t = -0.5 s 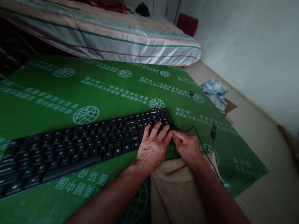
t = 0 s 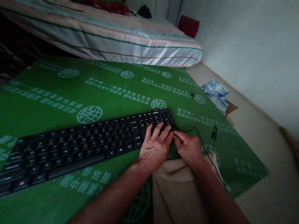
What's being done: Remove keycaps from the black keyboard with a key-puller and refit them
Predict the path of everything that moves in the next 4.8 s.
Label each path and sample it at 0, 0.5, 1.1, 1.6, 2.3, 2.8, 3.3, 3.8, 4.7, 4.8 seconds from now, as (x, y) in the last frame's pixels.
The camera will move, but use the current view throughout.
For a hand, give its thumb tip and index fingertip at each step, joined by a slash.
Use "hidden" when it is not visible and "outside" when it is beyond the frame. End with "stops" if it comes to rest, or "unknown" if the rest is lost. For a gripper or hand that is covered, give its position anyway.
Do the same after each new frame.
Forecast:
small black keycap: (192, 95) (192, 95) (192, 95) (192, 95) (192, 95) (192, 95) (187, 103) (177, 120) (166, 144) (166, 143)
left hand: (168, 141)/(173, 133) (167, 142)/(173, 133) (166, 139)/(170, 127) (170, 140)/(173, 130) (169, 141)/(170, 131) (168, 143)/(169, 133) (168, 144)/(169, 134) (164, 142)/(169, 132) (172, 143)/(170, 147) (172, 143)/(170, 147)
right hand: (176, 137)/(171, 133) (178, 134)/(174, 130) (181, 132)/(177, 129) (179, 132)/(175, 129) (196, 111)/(192, 111) (188, 96)/(190, 93) unknown

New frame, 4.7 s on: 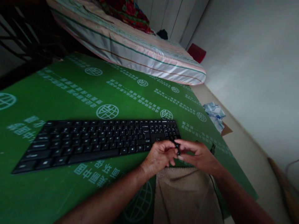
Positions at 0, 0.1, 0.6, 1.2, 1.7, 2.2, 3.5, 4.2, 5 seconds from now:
small black keycap: (178, 149) (178, 148) (179, 150) (180, 140) stops
left hand: (179, 150)/(176, 153) (179, 150)/(176, 154) (178, 153)/(178, 158) (180, 164)/(180, 169) stops
right hand: (179, 156)/(173, 143) (179, 156)/(175, 143) (179, 155)/(182, 158) (179, 143)/(183, 141) (180, 143)/(184, 143) stops

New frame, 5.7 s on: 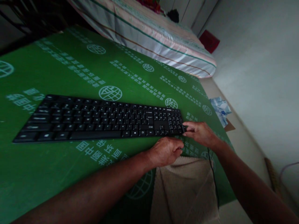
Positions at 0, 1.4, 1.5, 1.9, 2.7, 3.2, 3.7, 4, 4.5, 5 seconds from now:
left hand: (180, 151)/(180, 155) (180, 152)/(179, 156) (181, 151)/(179, 156) (181, 151)/(180, 156) (178, 142)/(187, 134) (178, 140)/(186, 133) (178, 140)/(185, 133) (178, 141)/(185, 134) (179, 142)/(186, 135) (180, 142)/(186, 135)

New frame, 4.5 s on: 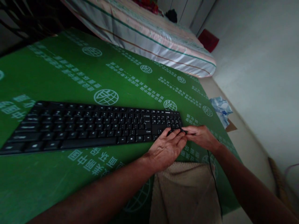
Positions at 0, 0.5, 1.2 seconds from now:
left hand: (179, 147)/(186, 139) (180, 147)/(186, 139) (180, 150)/(183, 146)
right hand: (185, 137)/(180, 131) (186, 141)/(182, 130) (185, 143)/(181, 133)

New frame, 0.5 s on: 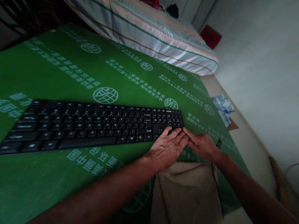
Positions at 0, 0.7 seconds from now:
left hand: (181, 146)/(187, 138) (181, 150)/(184, 145)

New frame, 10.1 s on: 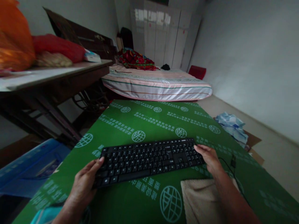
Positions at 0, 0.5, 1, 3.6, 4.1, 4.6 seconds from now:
black keyboard: (150, 159) (150, 159) (152, 159) (165, 159) (164, 145) (157, 143)
right hand: (194, 147)/(196, 146) (194, 145)/(195, 147) (195, 146)/(195, 148) (214, 144)/(213, 149) (207, 142)/(206, 144) (179, 155)/(178, 143)

